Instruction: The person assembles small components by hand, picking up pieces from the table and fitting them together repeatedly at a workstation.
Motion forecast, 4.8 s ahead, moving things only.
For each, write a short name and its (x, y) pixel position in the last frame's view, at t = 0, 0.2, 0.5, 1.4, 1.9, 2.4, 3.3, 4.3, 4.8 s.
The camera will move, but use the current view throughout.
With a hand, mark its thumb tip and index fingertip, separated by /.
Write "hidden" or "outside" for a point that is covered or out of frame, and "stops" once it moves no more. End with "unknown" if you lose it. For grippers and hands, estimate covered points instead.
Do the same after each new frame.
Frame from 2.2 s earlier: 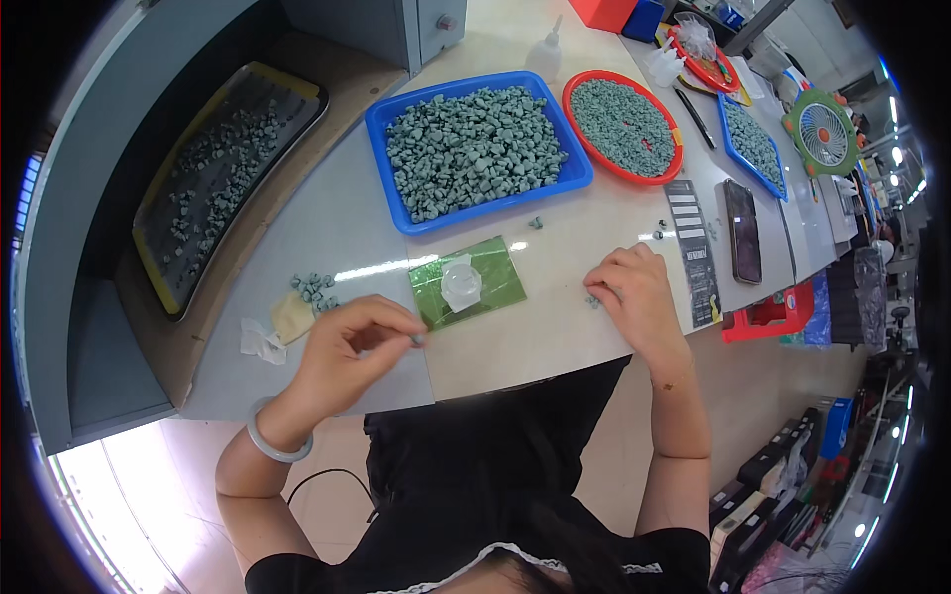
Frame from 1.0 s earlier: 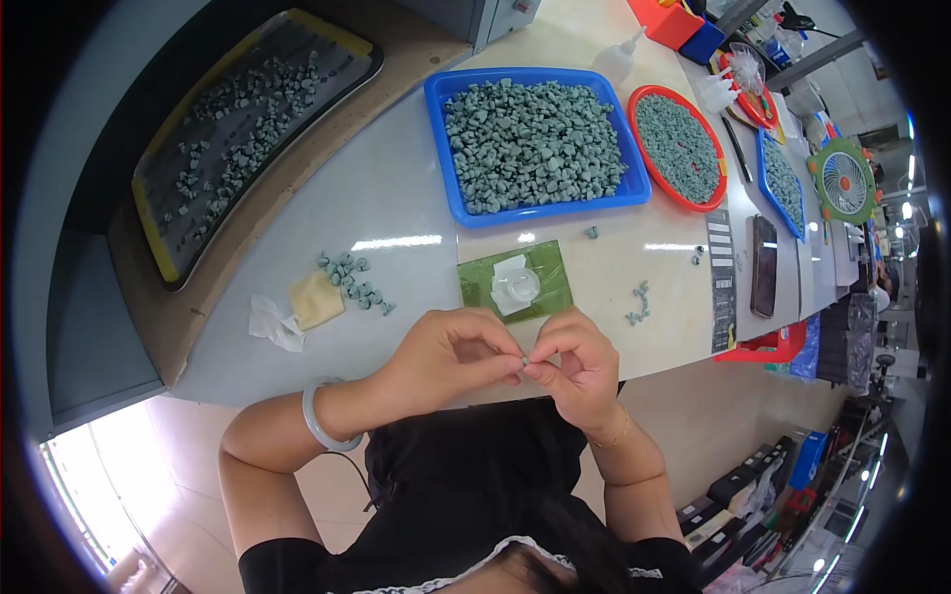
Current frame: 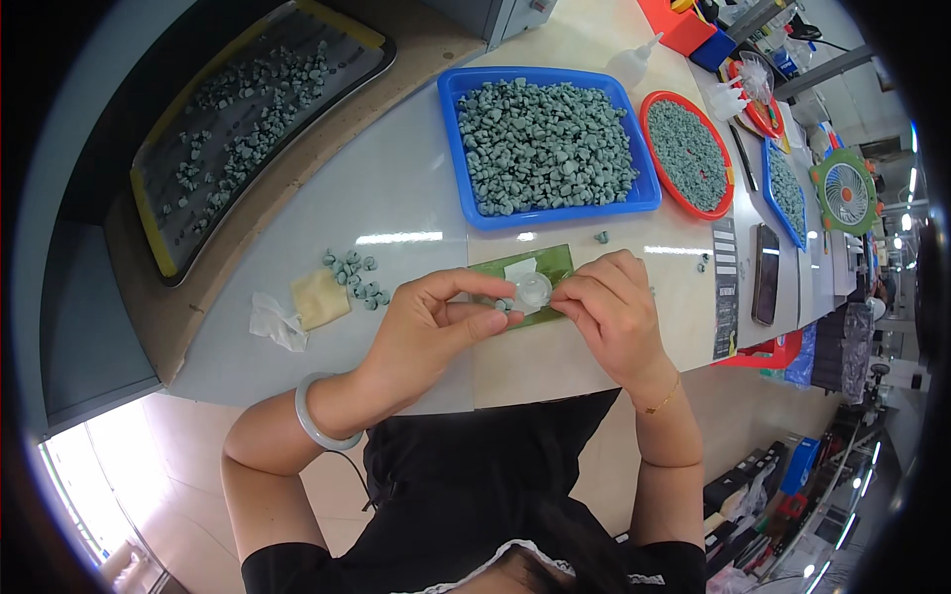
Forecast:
small gray-green plastic body: (504, 306) (503, 310) (515, 328) hidden hidden hidden hidden hidden hidden
tiny gray-green plastic insert: (548, 301) (547, 301) (537, 337) hidden hidden hidden hidden hidden hidden
small gray-green plastic body: hidden hidden hidden hidden hidden (516, 342) hidden (511, 320) (515, 330)
tiny gray-green plastic insert: hidden hidden hidden hidden hidden hidden hidden (550, 301) (522, 337)
left hand: (501, 320)/(506, 293) (502, 327)/(502, 287) (509, 345)/(517, 315) (518, 296)/(524, 268) (379, 270)/(381, 259) (497, 343)/(506, 338) (532, 385)/(536, 383) (507, 334)/(511, 306) (508, 345)/(512, 317)
right hand: (562, 301)/(566, 294) (562, 300)/(565, 293) (538, 337)/(550, 327) (560, 356)/(581, 334) (638, 355)/(646, 346) (658, 331)/(662, 327) (543, 390)/(556, 382) (560, 305)/(566, 295) (523, 338)/(535, 330)

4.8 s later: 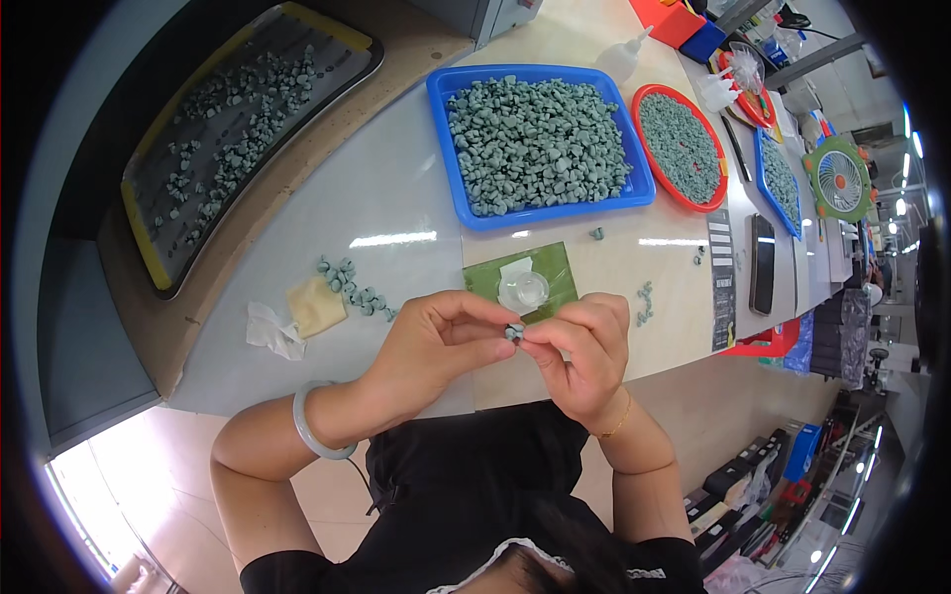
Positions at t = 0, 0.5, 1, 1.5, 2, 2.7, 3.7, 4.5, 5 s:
small gray-green plastic body: hidden hidden hidden hidden hidden (529, 367) (499, 320) (502, 337) hidden
tiny gray-green plastic insert: hidden hidden hidden (655, 322) (616, 338) (533, 368) (543, 305) hidden hidden
left hand: (506, 348)/(508, 319) (505, 360)/(511, 336) (435, 175)/(429, 156) (360, 278)/(365, 270) (485, 357)/(495, 346) (519, 377)/(524, 369) (495, 336)/(497, 308) (496, 351)/(498, 326) (377, 208)/(374, 188)
right hand: (520, 339)/(532, 332) (529, 359)/(525, 355) (575, 359)/(596, 339) (665, 326)/(669, 323) (620, 347)/(628, 342) (538, 373)/(543, 363) (558, 313)/(556, 303) (529, 346)/(518, 343) (628, 328)/(640, 316)

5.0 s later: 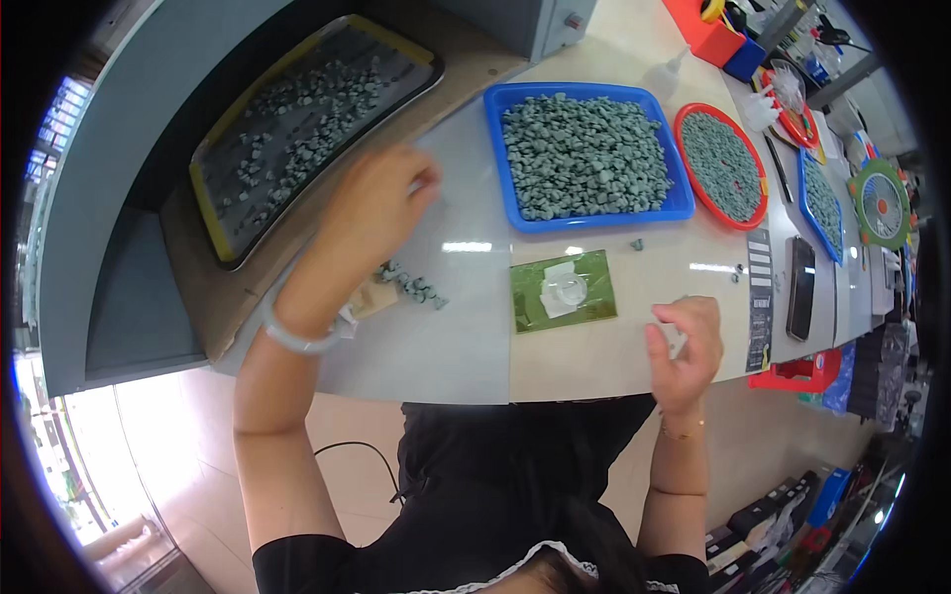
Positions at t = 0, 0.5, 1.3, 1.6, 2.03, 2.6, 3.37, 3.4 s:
tiny gray-green plastic insert: hidden hidden hidden hidden (578, 295) (570, 295) (542, 318) (541, 318)
left hand: (428, 202)/(427, 185) (400, 246)/(409, 235) (544, 365)/(542, 361) (542, 356)/(542, 353) (530, 321)/(536, 306) stops
right hand: (648, 323)/(658, 311) (677, 341)/(678, 334) (552, 368)/(569, 353) (550, 358)/(564, 347) (588, 299)/(594, 289) (585, 300)/(586, 288) (544, 320)/(554, 315) (544, 321)/(552, 316)

